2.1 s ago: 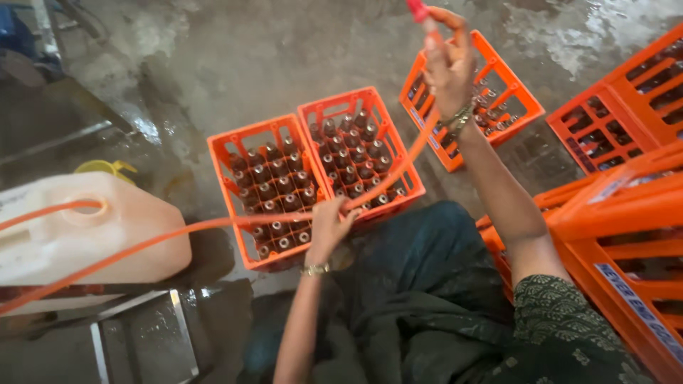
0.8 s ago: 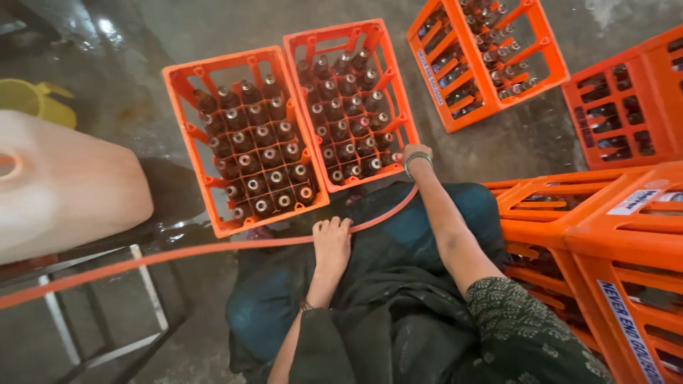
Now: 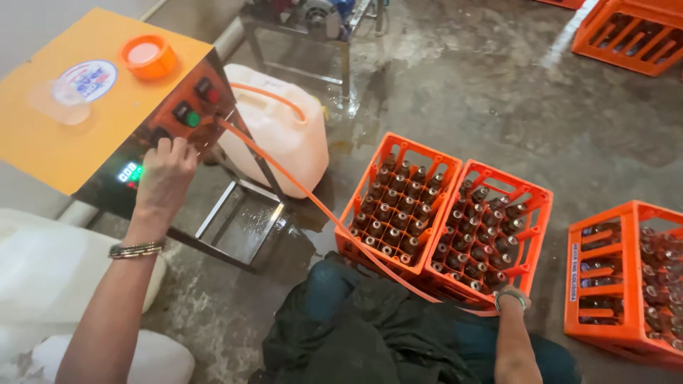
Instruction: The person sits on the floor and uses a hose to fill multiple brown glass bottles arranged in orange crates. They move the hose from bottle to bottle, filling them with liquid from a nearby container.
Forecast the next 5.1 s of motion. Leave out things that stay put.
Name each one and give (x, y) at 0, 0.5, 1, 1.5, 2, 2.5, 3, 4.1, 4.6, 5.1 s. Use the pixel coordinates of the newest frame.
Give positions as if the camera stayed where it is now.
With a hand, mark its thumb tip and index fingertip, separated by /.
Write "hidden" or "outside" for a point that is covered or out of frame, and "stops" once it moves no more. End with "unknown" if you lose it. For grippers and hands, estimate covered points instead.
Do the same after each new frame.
orange hose with red nozzle: (339, 224) (342, 222) (319, 235) (346, 235) (378, 260) (372, 270) (370, 274) (370, 278) stops
left hand: (182, 163)/(184, 149) (188, 132)/(186, 148) (331, 123)/(315, 120) (452, 267)/(451, 242) (477, 323)/(487, 307) (483, 333)/(481, 328) (485, 336)/(487, 330) (466, 328)/(470, 312) (466, 337)/(459, 332) (460, 337)/(454, 330)
right hand: (493, 290)/(508, 292) (493, 296)/(508, 301) (474, 303)/(483, 300) (501, 298)/(506, 306) (526, 301)/(536, 312) (517, 294)/(520, 297) (528, 297)/(540, 307) (527, 298)/(537, 307) (514, 291)/(519, 294) (512, 294)/(517, 297)

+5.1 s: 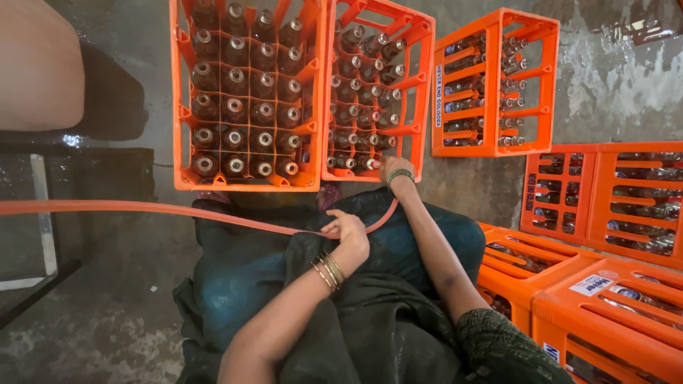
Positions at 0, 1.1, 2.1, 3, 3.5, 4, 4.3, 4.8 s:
orange hose with red nozzle: (224, 217) (221, 220) (196, 200) (214, 207) (212, 204) (213, 202) (215, 211) (216, 209)
right hand: (379, 164)/(383, 162) (375, 163)/(382, 164) (356, 163)/(370, 160) (361, 161)/(372, 156) (353, 159)/(354, 154) (352, 159)/(354, 155) (353, 158)/(355, 153) (352, 159)/(355, 149)

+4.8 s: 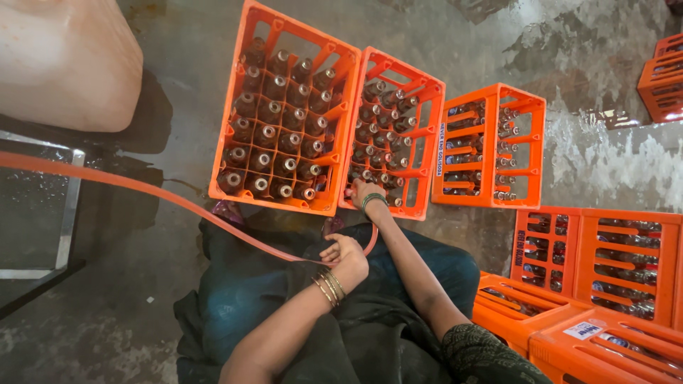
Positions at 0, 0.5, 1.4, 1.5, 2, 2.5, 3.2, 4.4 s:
orange hose with red nozzle: (219, 222) (219, 215) (217, 212) (217, 217) (218, 212) (224, 199) (224, 199) (232, 206)
left hand: (335, 270)/(330, 265) (336, 267)/(333, 262) (346, 250)/(339, 248) (345, 249)/(338, 248) (343, 248)/(338, 248) (354, 240)/(354, 231) (351, 243)/(342, 239) (363, 244)/(354, 240)
right hand: (353, 191)/(356, 184) (363, 176)/(365, 173) (361, 170)/(362, 166) (361, 168)/(362, 166) (361, 168)/(362, 163) (376, 172)/(385, 169) (377, 174)/(377, 171) (381, 173)/(389, 172)

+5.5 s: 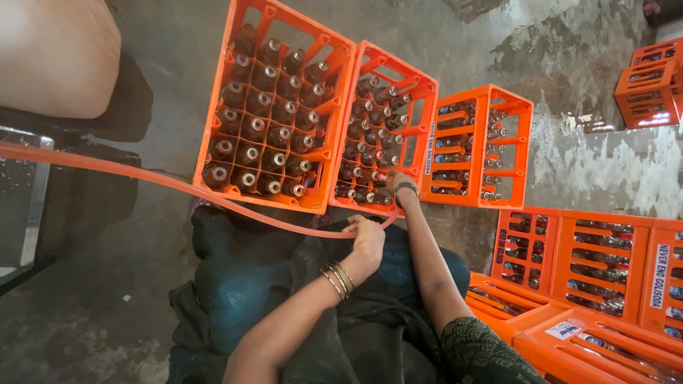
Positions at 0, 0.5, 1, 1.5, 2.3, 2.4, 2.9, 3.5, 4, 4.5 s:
left hand: (363, 238)/(359, 232) (364, 239)/(358, 233) (377, 229)/(385, 210) (372, 231)/(374, 220) (372, 229)/(373, 220) (371, 231)/(372, 221) (374, 230)/(377, 214) (376, 231)/(385, 208) (373, 230)/(380, 209) (373, 230)/(380, 209)
right hand: (383, 175)/(389, 174) (386, 174)/(387, 171) (401, 173)/(410, 174) (389, 178)/(395, 177) (391, 179)/(393, 178) (390, 178)/(393, 177) (397, 174)/(405, 174) (397, 159)/(400, 160) stops

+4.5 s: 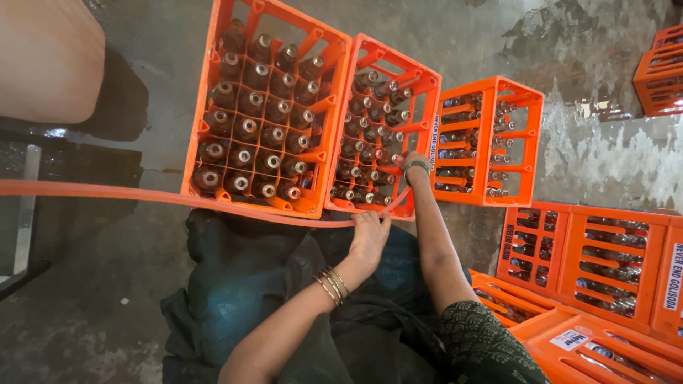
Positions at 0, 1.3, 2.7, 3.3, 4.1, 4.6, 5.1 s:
left hand: (374, 232)/(381, 210) (369, 234)/(377, 214) (369, 232)/(381, 207) (369, 230)/(375, 204) (367, 233)/(374, 205) stops
right hand: (396, 155)/(404, 156) (381, 152)/(385, 154) (376, 146)/(377, 140) (371, 147)/(368, 142) (369, 146)/(373, 145) (361, 141)/(359, 135) (354, 142)/(351, 134)

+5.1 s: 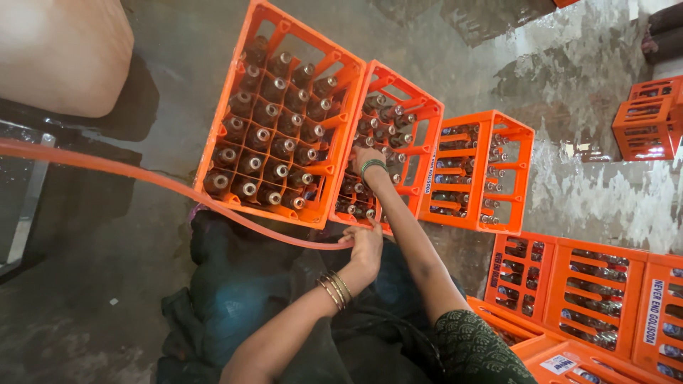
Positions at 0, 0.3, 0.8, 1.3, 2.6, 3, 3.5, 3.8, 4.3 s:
orange hose with red nozzle: (226, 212) (225, 219) (225, 218) (223, 210) (220, 198) (220, 207) (227, 193) (227, 203) (219, 195)
left hand: (365, 240)/(371, 216) (365, 242)/(371, 215) (366, 241)/(370, 214) (366, 234)/(375, 209) (368, 237)/(381, 201) stops
right hand: (357, 158)/(354, 151) (355, 156)/(354, 149) (355, 156)/(353, 150) (364, 143)/(370, 142) (361, 133)/(365, 127) (363, 133)/(366, 123) (378, 143)/(387, 138) (380, 147)/(381, 138) (372, 139)/(383, 132)

